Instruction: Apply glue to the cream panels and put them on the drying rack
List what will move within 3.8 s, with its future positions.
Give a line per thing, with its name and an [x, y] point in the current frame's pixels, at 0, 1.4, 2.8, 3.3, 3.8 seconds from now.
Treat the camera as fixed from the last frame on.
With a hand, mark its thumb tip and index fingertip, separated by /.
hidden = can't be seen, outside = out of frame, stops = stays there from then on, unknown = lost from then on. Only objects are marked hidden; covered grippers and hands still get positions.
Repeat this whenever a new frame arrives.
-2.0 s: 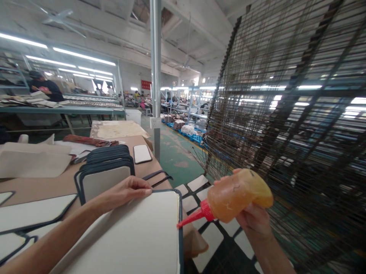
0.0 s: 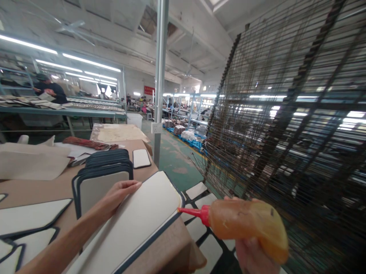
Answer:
amber glue bottle with red nozzle: [243, 221] [220, 198] [223, 215] [226, 222] [230, 229]
cream panel with dark border: [133, 227] [141, 225] [142, 233] [146, 230] hidden
left hand: [147, 188]/[145, 190] [142, 192]/[137, 198] [155, 180]/[150, 183] [157, 173]/[158, 177] unknown
right hand: [244, 232]/[252, 201] [225, 201]/[232, 184] [233, 220]/[236, 188] [235, 227]/[234, 194] [238, 235]/[236, 199]

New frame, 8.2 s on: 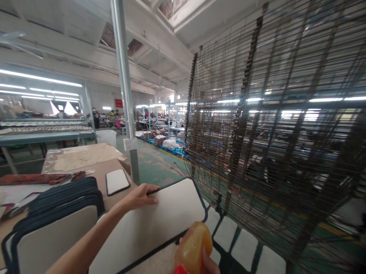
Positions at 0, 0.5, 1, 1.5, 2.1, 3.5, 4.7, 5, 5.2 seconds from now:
amber glue bottle with red nozzle: hidden [245, 196] [229, 193] [229, 199] [229, 203] [237, 215] [229, 223] [222, 226] [219, 227]
cream panel with dark border: [153, 227] [146, 246] outside outside outside [116, 273] [135, 255] [136, 252] [135, 251]

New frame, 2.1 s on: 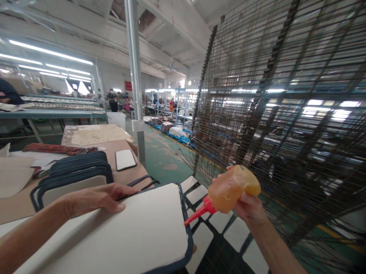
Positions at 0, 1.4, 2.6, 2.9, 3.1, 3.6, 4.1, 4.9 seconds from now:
amber glue bottle with red nozzle: [230, 189] [237, 201] [228, 207] [220, 208] [216, 209] [210, 206] [201, 209] [194, 217]
cream panel with dark border: [123, 234] [120, 232] [137, 220] [137, 218] [137, 217] [136, 214] [132, 212] [137, 208]
left hand: [128, 210]/[151, 199] [120, 211]/[143, 194] [132, 207]/[148, 191] [135, 203]/[149, 189] [136, 200]/[149, 187] [136, 192]/[149, 182] [137, 187]/[149, 178] [143, 178]/[152, 174]
right hand: [242, 192]/[229, 166] [246, 204]/[245, 179] [230, 209]/[243, 198] [222, 210]/[235, 197] [217, 210]/[230, 198] [210, 208]/[223, 194] [202, 211]/[214, 195] [194, 221]/[204, 199]

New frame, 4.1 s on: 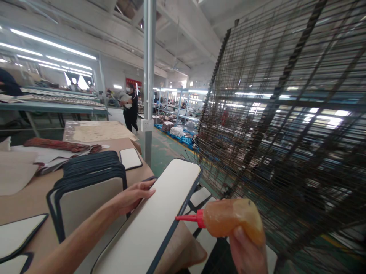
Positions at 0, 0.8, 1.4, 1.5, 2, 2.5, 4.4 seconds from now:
amber glue bottle with red nozzle: [230, 218] [225, 228] [230, 228] [235, 213] [226, 237] [237, 232] hidden
cream panel with dark border: [154, 218] [158, 214] [161, 207] [162, 208] [165, 210] [171, 217] [170, 201]
left hand: [159, 192]/[167, 182] [164, 182]/[170, 177] [166, 178]/[168, 174] [167, 178]/[169, 174] [170, 179]/[171, 175] [178, 187]/[177, 180] [167, 189]/[176, 173]
right hand: [235, 222]/[241, 204] [228, 233]/[232, 208] [233, 232]/[235, 208] [239, 216]/[245, 199] [236, 234]/[236, 209] [248, 232]/[242, 206] unknown

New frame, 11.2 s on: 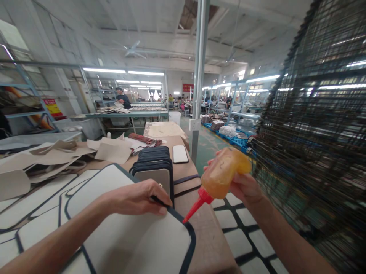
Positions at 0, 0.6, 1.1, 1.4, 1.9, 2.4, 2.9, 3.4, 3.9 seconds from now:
amber glue bottle with red nozzle: [223, 174] [227, 181] [228, 179] [229, 185] [225, 180] [224, 184] [224, 191] [226, 196] [226, 196]
cream panel with dark border: [136, 244] [129, 247] [121, 243] [115, 243] [116, 245] [114, 245] [117, 245] [117, 241] [117, 235]
left hand: [166, 215]/[164, 220] [163, 218]/[156, 224] [161, 208]/[151, 218] [157, 203]/[154, 213] [153, 203]/[148, 213] [151, 202]/[148, 212] [151, 197]/[150, 206] [151, 191]/[152, 197] [146, 186]/[148, 190]
right hand: [233, 174]/[221, 155] [237, 180]/[225, 157] [238, 181]/[226, 161] [238, 186]/[229, 166] [234, 183]/[226, 161] [231, 186]/[222, 164] [231, 194]/[221, 171] [232, 198]/[220, 175] [233, 198]/[223, 174]

